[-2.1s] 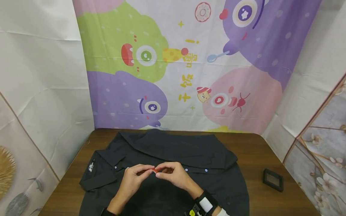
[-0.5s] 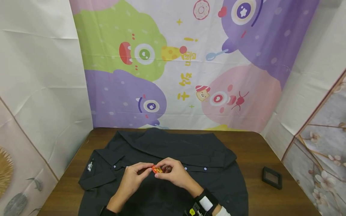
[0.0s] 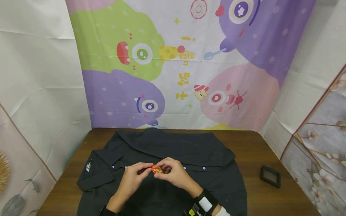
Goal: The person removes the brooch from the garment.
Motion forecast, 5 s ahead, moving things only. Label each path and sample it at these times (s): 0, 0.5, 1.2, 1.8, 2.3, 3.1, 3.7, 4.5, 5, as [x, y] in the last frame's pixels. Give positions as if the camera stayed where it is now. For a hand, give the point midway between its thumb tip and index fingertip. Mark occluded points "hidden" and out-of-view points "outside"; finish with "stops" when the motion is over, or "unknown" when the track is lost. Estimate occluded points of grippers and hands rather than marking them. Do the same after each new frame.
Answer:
round red and yellow brooch: [157, 170] [157, 170] [157, 169] [157, 168] [160, 167] [162, 165] [163, 165] [166, 165] [168, 163]
left hand: [152, 163] [151, 164] [151, 165] [151, 165] [152, 165] [152, 167] [151, 168] [148, 171] [147, 173]
right hand: [154, 168] [154, 168] [153, 168] [154, 167] [155, 166] [157, 165] [158, 164] [161, 163] [163, 162]

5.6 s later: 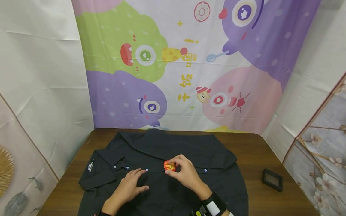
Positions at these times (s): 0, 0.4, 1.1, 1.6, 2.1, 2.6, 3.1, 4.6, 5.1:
round red and yellow brooch: [170, 166] [170, 166] [171, 166] [172, 166] [175, 165] [179, 164] [181, 163] [188, 162] [191, 161]
left hand: [148, 176] [147, 177] [146, 179] stops
right hand: [165, 165] [166, 165] [166, 165] [167, 165] [170, 164] [173, 163] [176, 162] [182, 160] [185, 160]

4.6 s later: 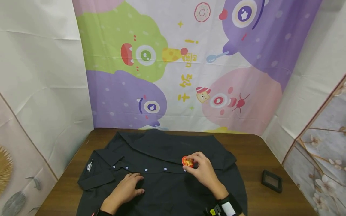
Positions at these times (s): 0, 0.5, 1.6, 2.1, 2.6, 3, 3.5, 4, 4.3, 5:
round red and yellow brooch: [188, 162] [191, 161] [195, 162] [198, 162] [200, 162] [202, 162] [206, 162] [208, 162] [211, 161] [216, 162]
right hand: [182, 161] [185, 160] [189, 161] [192, 161] [194, 160] [196, 160] [200, 161] [202, 161] [204, 160] [209, 160]

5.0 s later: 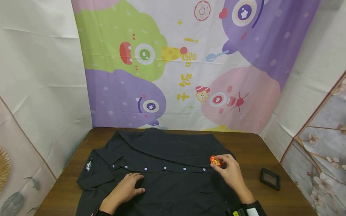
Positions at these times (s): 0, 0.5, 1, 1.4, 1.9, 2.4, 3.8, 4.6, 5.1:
round red and yellow brooch: [216, 161] [218, 161] [221, 161] [224, 161] [230, 161] [237, 162] [250, 165] [259, 168] [265, 169]
right hand: [209, 159] [212, 159] [214, 158] [218, 158] [223, 158] [229, 159] [242, 162] [250, 165] [256, 164]

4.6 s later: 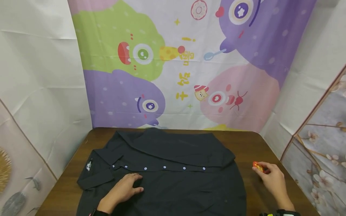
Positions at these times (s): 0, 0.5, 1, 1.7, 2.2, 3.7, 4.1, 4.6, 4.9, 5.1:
round red and yellow brooch: [258, 166] [264, 167] [268, 169] [268, 173] [270, 175] stops
right hand: [249, 163] [255, 163] [259, 164] [260, 168] [262, 170] stops

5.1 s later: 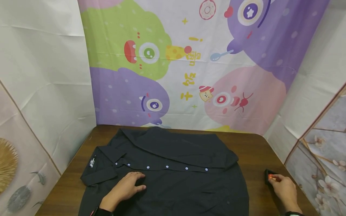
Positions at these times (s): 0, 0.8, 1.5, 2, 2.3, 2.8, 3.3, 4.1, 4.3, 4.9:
right hand: [265, 173] [262, 166] [257, 165] [253, 162] [254, 161] [251, 158] [248, 156] [242, 153] [240, 152] [234, 150]

